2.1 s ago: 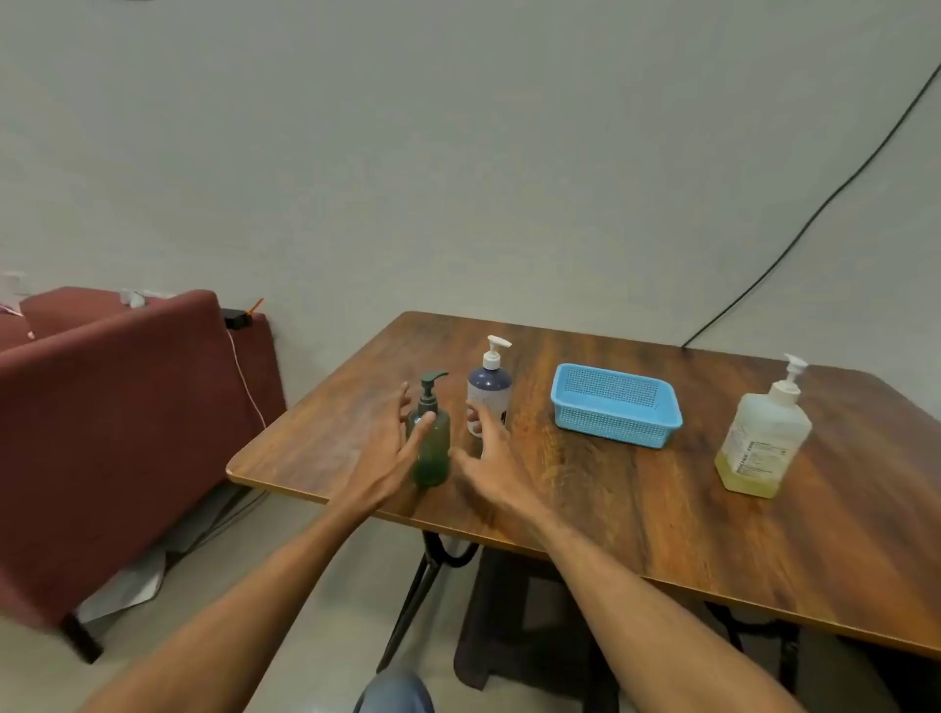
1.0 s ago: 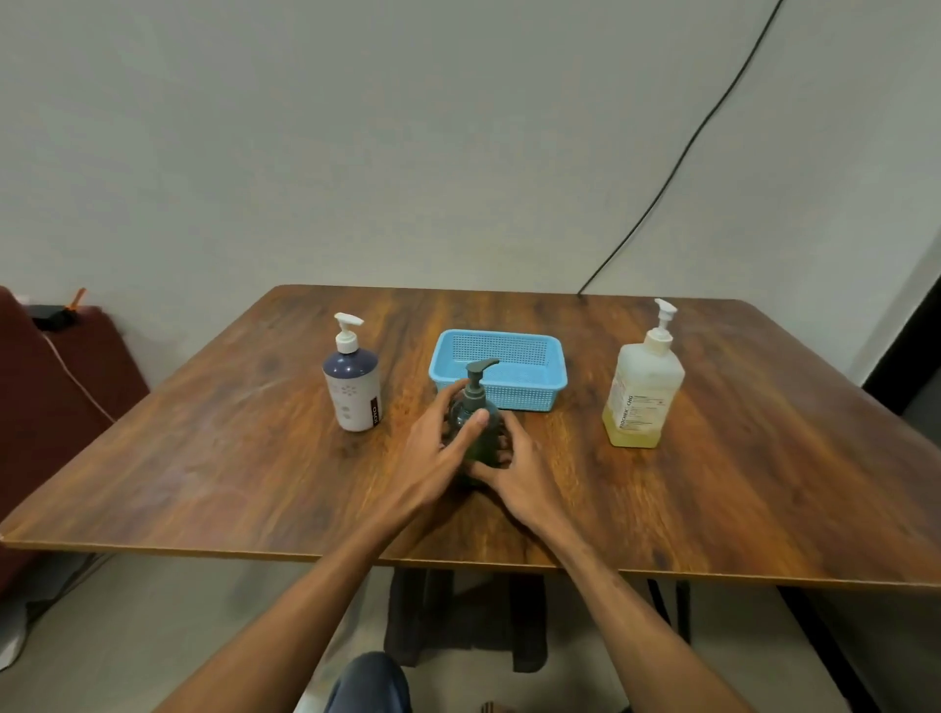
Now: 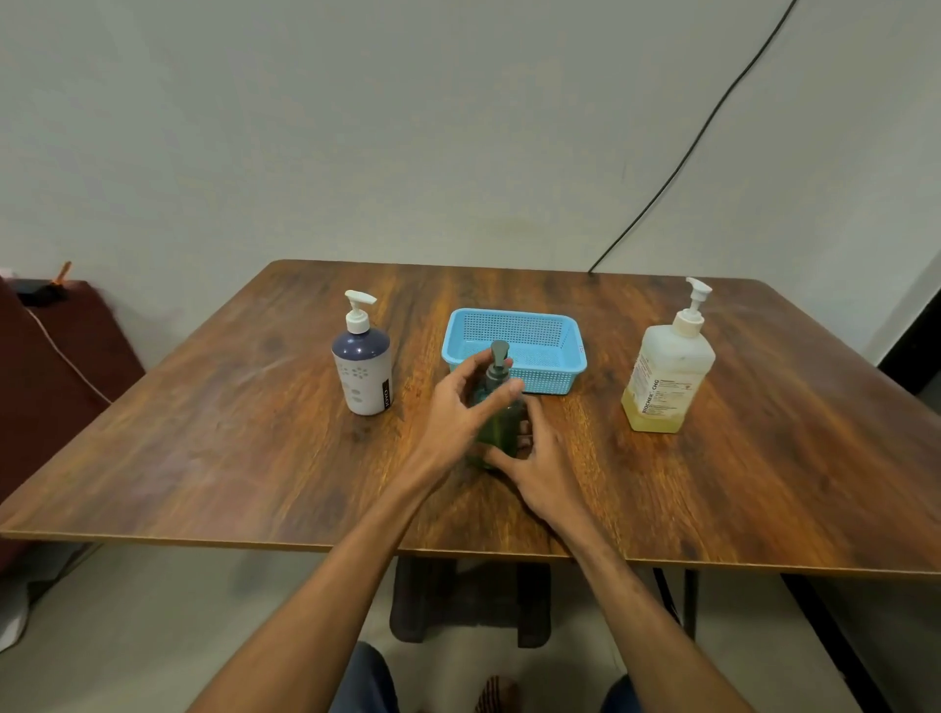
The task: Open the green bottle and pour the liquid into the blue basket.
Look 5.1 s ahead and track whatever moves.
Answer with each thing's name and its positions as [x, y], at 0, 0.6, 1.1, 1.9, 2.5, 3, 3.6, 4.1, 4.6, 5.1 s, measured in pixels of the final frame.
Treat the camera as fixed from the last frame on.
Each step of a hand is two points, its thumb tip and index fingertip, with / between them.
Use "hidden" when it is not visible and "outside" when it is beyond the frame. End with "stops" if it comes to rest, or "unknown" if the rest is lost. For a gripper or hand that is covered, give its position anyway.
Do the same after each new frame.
green bottle: [498, 425] [499, 423] [500, 422] [492, 426] [493, 427] [491, 428] [511, 425] [515, 408] [447, 421] [509, 403]
green pump with yellow tube: [500, 366] [499, 364] [492, 340] [403, 377] [404, 446] [407, 447] [383, 450] stops
left hand: [518, 383]/[504, 354] [502, 381]/[497, 356] [517, 356]/[486, 343] [428, 387]/[407, 365] [417, 454]/[414, 434] [435, 453]/[420, 425] [531, 431]/[526, 406] [575, 429]/[569, 398] [515, 442]/[512, 404] [544, 388]/[529, 366]
right hand: [479, 442]/[508, 383] [480, 445]/[507, 388] [473, 442]/[505, 389] [472, 444]/[504, 391] [474, 446]/[505, 391] [472, 446]/[503, 397] [590, 414]/[608, 395] [647, 396]/[688, 379] [637, 399]/[682, 382] [626, 399]/[665, 382]

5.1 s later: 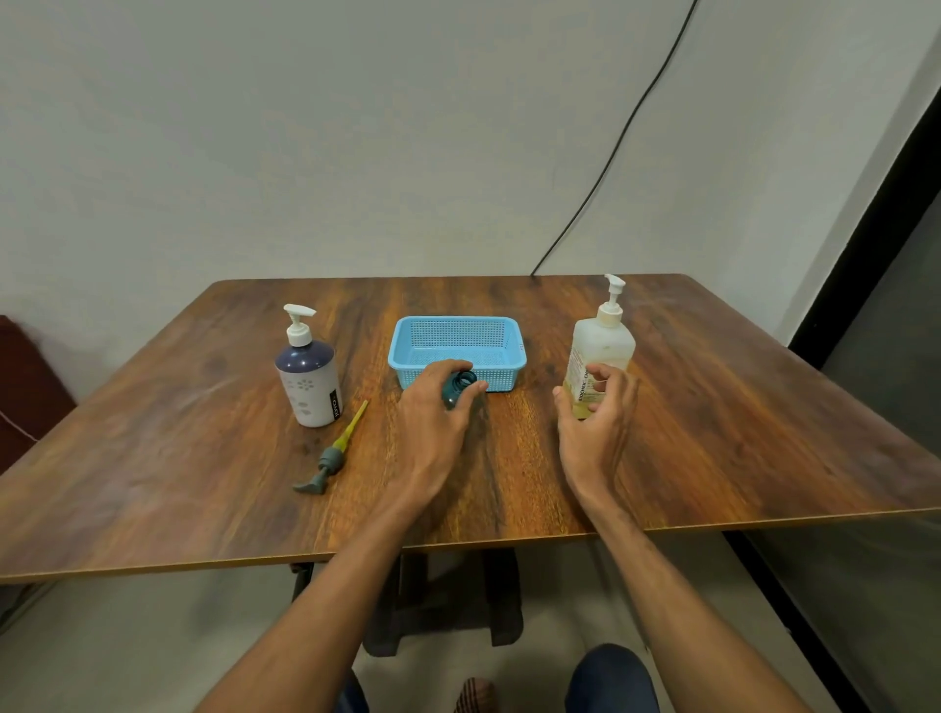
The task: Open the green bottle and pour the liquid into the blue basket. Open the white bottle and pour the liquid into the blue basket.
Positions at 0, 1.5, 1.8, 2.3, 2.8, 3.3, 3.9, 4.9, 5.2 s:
green bottle: [448, 400] [442, 420] stops
white translucent bottle: [600, 362] [600, 362] [600, 362] [590, 376] [559, 421] stops
white pump with tube: [612, 301] [612, 301] [612, 301] [602, 312] [568, 349] [564, 350] [563, 350] [567, 348] [570, 347]
left hand: [480, 383]/[466, 364] [511, 383]/[495, 348] [553, 394]/[537, 360] [553, 399]/[533, 360] [545, 400]/[518, 356] [567, 413]/[532, 363] [561, 412]/[528, 362] stops
right hand: [558, 388]/[591, 369] [562, 387]/[590, 367] [565, 371]/[631, 339] [562, 381]/[612, 350] [523, 420]/[581, 385] [582, 391]/[590, 351] [558, 373]/[560, 348] [536, 366]/[567, 357] [552, 371]/[570, 340]

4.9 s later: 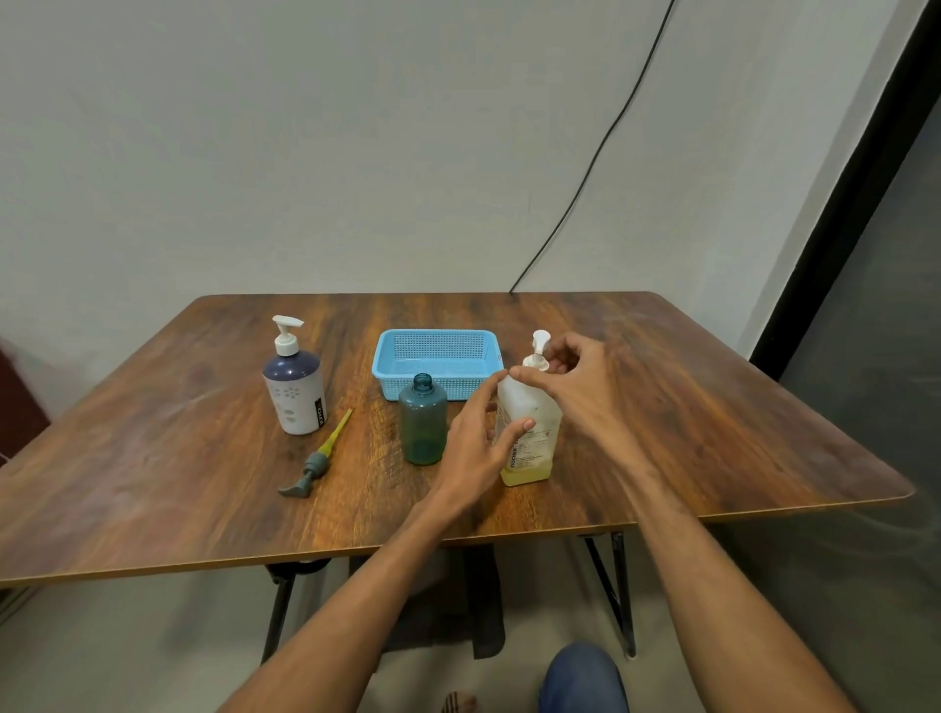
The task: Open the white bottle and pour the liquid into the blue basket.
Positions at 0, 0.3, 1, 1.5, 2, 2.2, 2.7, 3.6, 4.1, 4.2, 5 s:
green bottle: [423, 423] [423, 423] [423, 423] [423, 423] [423, 423] [423, 423] [423, 423] [423, 423] [424, 417] [424, 415] [396, 419]
white translucent bottle: [529, 428] [532, 427] [531, 428] [530, 425] [531, 425] [533, 426] [533, 425] [529, 425] [521, 417] [515, 414] [466, 392]
white pump with tube: [538, 354] [541, 353] [540, 350] [564, 296] [626, 247] [640, 258] [577, 416] [580, 424] stops
left hand: [535, 414]/[503, 368] [532, 413]/[502, 367] [537, 414]/[502, 367] [532, 413]/[501, 367] [531, 414]/[502, 367] [531, 414]/[502, 365] [531, 416]/[506, 366] [482, 408]/[468, 376] [455, 428]/[394, 385] [452, 430]/[401, 387] [423, 436]/[383, 389]
right hand: [510, 371]/[538, 363] [525, 375]/[541, 347] [526, 372]/[532, 352] [558, 307]/[560, 282] [615, 253]/[620, 235] [629, 260]/[636, 246] [555, 417]/[562, 400] [523, 436]/[566, 375] [486, 426]/[537, 385] [482, 424]/[530, 383] [462, 423]/[467, 361]

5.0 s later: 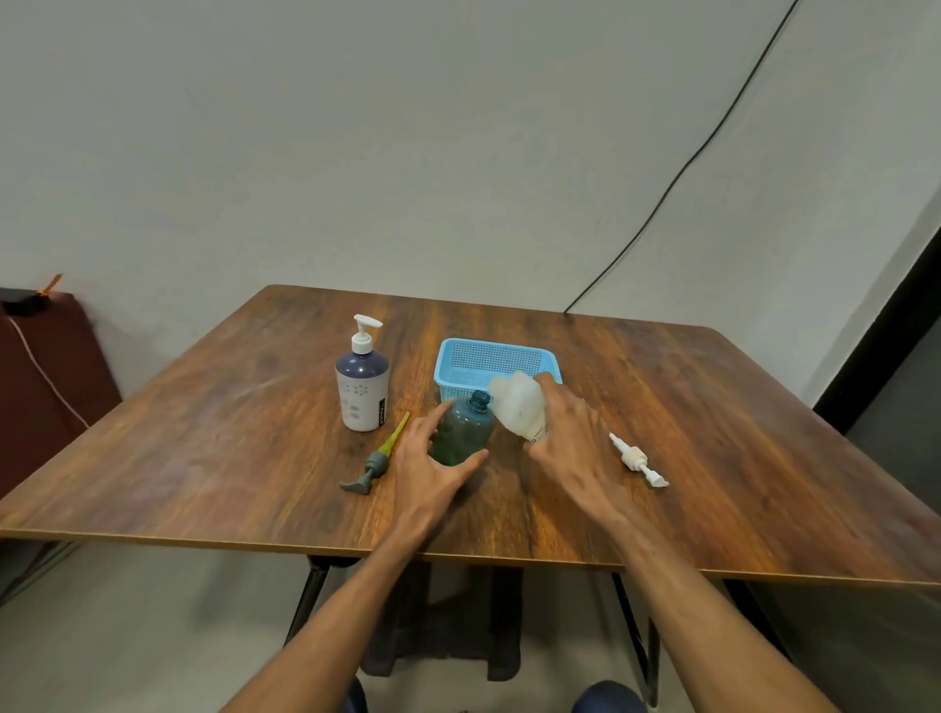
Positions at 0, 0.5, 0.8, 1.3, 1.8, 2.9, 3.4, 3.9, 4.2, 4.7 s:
white translucent bottle: [532, 412] [539, 408] [541, 404] stops
right hand: [523, 442]/[535, 380] [535, 440]/[535, 378] [539, 436]/[535, 376] [543, 432]/[534, 373] stops

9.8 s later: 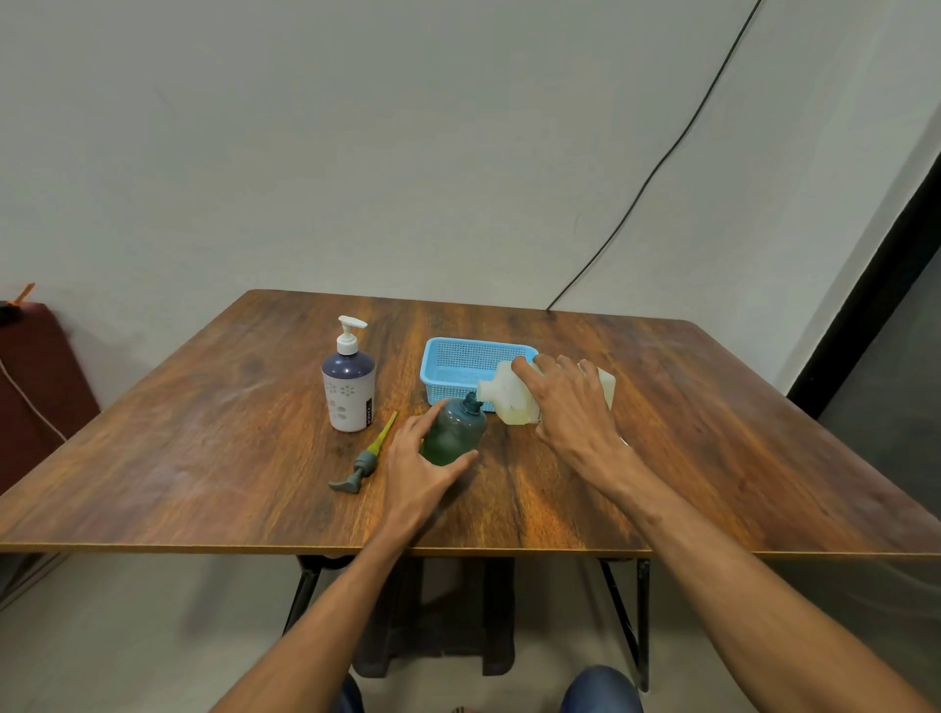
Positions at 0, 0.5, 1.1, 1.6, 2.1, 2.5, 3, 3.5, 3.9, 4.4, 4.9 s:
white translucent bottle: [532, 393] [534, 394] [534, 393] [533, 393] [534, 393] [533, 394] [534, 396] [532, 394] [530, 402] [554, 414] [572, 429]
right hand: [536, 420]/[517, 363] [535, 421]/[517, 362] [535, 419]/[516, 361] [536, 419]/[516, 361] [535, 421]/[516, 362] [536, 421]/[517, 365] [537, 425]/[520, 368] [534, 422]/[516, 364] [529, 429]/[519, 371] [527, 437]/[554, 385] [542, 442]/[579, 398]

